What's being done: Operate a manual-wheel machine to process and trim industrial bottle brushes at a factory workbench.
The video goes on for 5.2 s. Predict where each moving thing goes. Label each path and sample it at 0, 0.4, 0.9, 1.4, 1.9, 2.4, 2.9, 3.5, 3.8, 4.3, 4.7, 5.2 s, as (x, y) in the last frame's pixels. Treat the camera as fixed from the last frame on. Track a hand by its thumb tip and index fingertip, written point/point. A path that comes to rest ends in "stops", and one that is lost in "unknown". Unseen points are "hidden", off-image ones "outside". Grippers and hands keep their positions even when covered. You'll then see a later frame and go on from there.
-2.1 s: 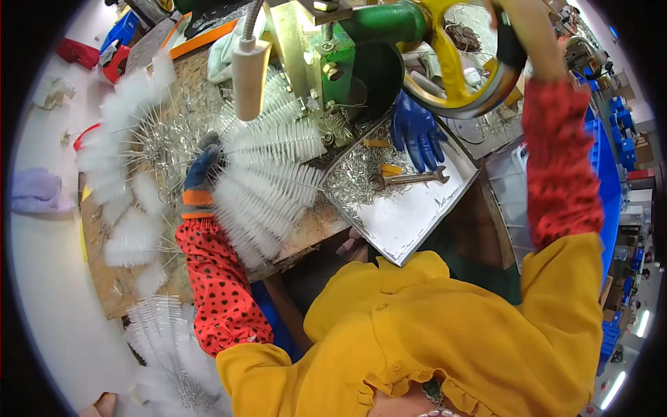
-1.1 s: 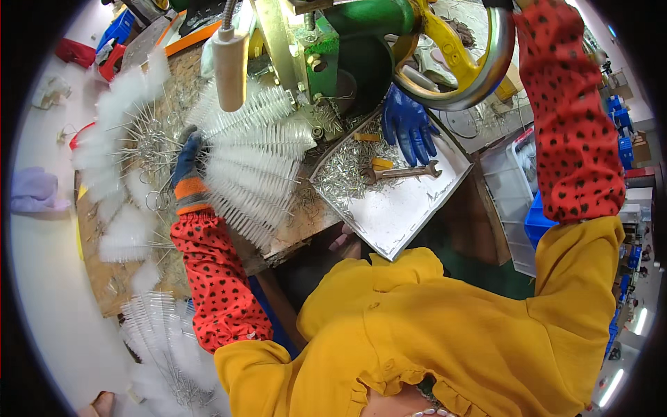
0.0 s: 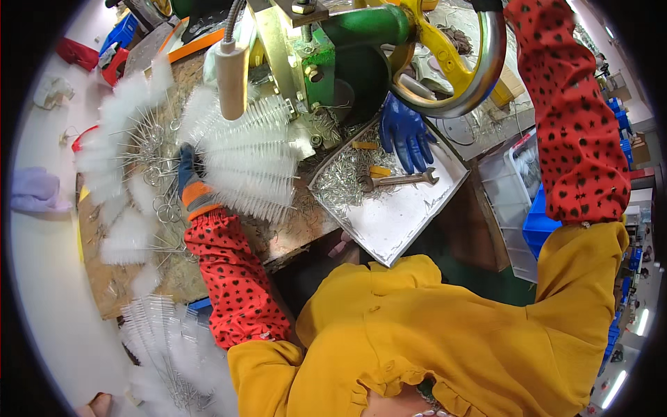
yellow-spoked metal handwheel: (448, 40) (462, 44) (452, 46) (462, 52) (455, 50) (459, 49) (459, 55) (453, 56) (454, 59) (448, 63) (456, 64) (453, 69)
bunch of white bottle brushes: (238, 152) (245, 144) (241, 149) (249, 149) (248, 153) (254, 150) (260, 145) (259, 163) (253, 159) (255, 165) (254, 155) (245, 163)
left hand: (184, 153)/(187, 150) (188, 141)/(191, 139) (185, 140)/(187, 137) (192, 141)/(195, 142) (191, 145)/(195, 145) (193, 146)/(200, 144) (198, 132)/(208, 137) (202, 162)/(199, 156) (189, 164)/(194, 166) (204, 165)/(201, 164) (196, 150)/(195, 153) (191, 168)/(197, 168)
right hand: outside outside outside/(481, 2) (465, 100)/(478, 92) outside (469, 104)/(486, 95) outside (471, 101)/(485, 92) (473, 22)/(478, 27) outside (468, 103)/(478, 97) (476, 11)/(482, 5)

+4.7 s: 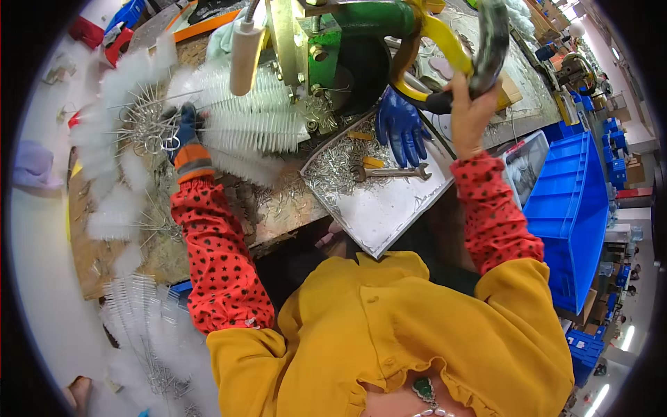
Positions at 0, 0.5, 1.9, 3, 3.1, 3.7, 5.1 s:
yellow-spoked metal handwheel: (448, 38) (442, 39) (430, 27) (436, 23) (435, 24) (446, 21) (431, 33)
bunch of white bottle brushes: (238, 117) (228, 126) (236, 118) (218, 91) (218, 92) (224, 89) (213, 102)
left hand: (180, 109)/(179, 113) (173, 128)/(179, 129) (178, 119)/(190, 116) (168, 100)/(163, 110) (170, 100)/(163, 110) (190, 92)/(176, 94) (177, 135)/(171, 136)
right hand: (457, 74)/(468, 70) outside outside outside outside (455, 72)/(472, 69) outside

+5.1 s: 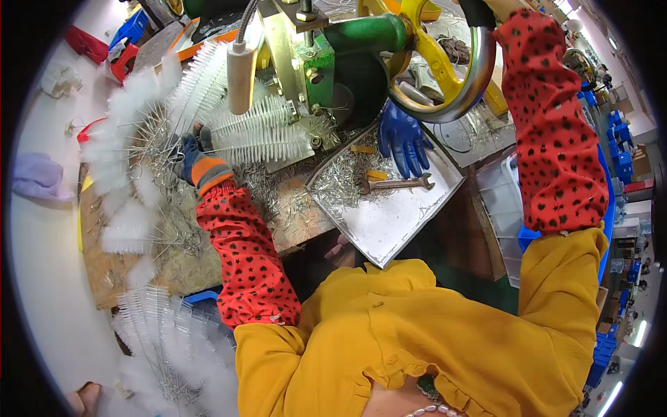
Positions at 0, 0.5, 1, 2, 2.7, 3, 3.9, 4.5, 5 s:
yellow-spoked metal handwheel: (438, 46) (448, 43) (440, 38) (452, 37) (415, 16) stops
bunch of white bottle brushes: (231, 115) (234, 109) (209, 101) (221, 95) (222, 102) (208, 98) (191, 200) (620, 157) (509, 23)
left hand: (196, 146)/(190, 147) (194, 128)/(184, 137) (179, 131)/(178, 133) (186, 120)/(181, 138) (209, 137)/(207, 145) (213, 152)/(205, 166) (304, 256)/(289, 194) (397, 165)/(399, 122) (202, 258)/(188, 248)
right hand: outside (463, 71)/(480, 68) outside (476, 67)/(491, 60) (269, 139)/(237, 127) (165, 149)/(170, 140) (302, 294)/(278, 189) (547, 92)/(549, 80) (453, 78)/(442, 70)

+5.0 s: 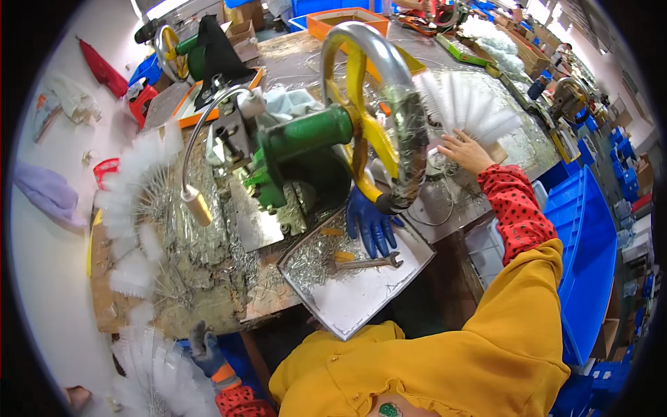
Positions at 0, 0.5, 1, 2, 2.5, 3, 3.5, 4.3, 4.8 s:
yellow-spoked metal handwheel: (373, 117) (373, 117) (373, 117) (373, 117) (373, 117) (373, 117) (373, 117) (373, 117) (399, 134)
bunch of white bottle brushes: (464, 111) (441, 167) (381, 149) stops
bunch of white bottle brushes: (138, 271) (138, 271) (145, 277) (149, 256) (154, 292) (195, 329) (175, 294) (227, 265) (245, 244)
left hand: (207, 331)/(196, 320) (194, 300)/(169, 310) (186, 281)/(183, 287) (252, 323)/(240, 307) (226, 308)/(201, 296) (239, 286)/(225, 271) (158, 270)/(149, 253) (210, 245)/(210, 239) (210, 221)/(213, 218)
right hand: (454, 156)/(442, 149) (487, 168)/(483, 150) (501, 116)/(479, 95) (196, 280)/(193, 278) (225, 313)/(222, 316) (244, 300)/(247, 338) (245, 238)/(244, 234) (248, 284)/(231, 252) (416, 158)/(446, 132)

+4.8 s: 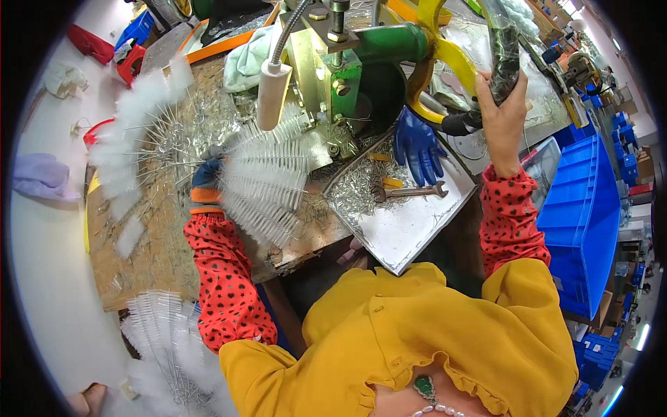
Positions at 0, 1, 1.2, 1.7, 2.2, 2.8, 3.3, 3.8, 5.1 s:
bunch of white bottle brushes: (261, 179) (263, 175) (262, 176) (260, 163) (264, 167) (261, 156) (263, 149) (261, 147) (259, 158)
left hand: (217, 159)/(220, 156) (227, 153)/(228, 149) (223, 151)/(224, 144) (218, 147)/(216, 138) (221, 145)/(219, 134) (218, 136)/(216, 124) (219, 124)/(216, 117) (216, 130)/(211, 125) (237, 156)/(230, 148)
right hand: (476, 79)/(499, 64) outside (487, 78)/(502, 68) (492, 19)/(500, 3) outside (493, 38)/(505, 29) outside (484, 72)/(502, 63) (285, 204)/(277, 153)

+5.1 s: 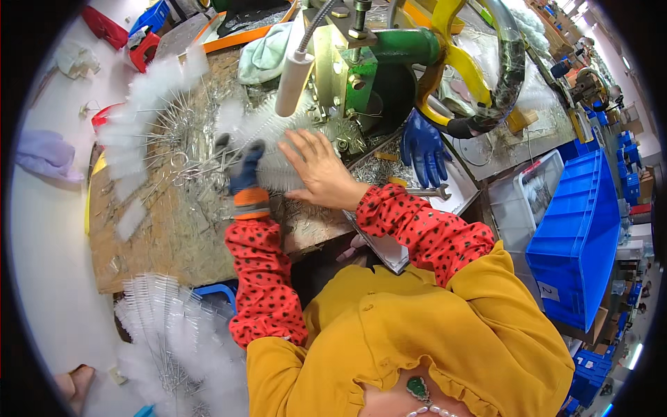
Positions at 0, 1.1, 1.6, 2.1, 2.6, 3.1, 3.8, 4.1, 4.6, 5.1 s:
yellow-spoked metal handwheel: (465, 58) (478, 64) (466, 58) (475, 58) (475, 60) (485, 62) (467, 59) (471, 61) (463, 57) (437, 39)
bunch of white bottle brushes: (266, 144) (271, 131) (271, 125) (270, 118) (270, 112) (278, 110) (251, 105) (258, 100) (250, 105) (249, 129)
left hand: (244, 141)/(237, 134) (237, 144)/(250, 136) unknown
right hand: (288, 190)/(285, 139) (483, 7)/outside outside (487, 29)/(498, 22) (496, 20)/(507, 14) outside (488, 11)/outside outside (489, 40)/(501, 36) (448, 78)/(476, 40)

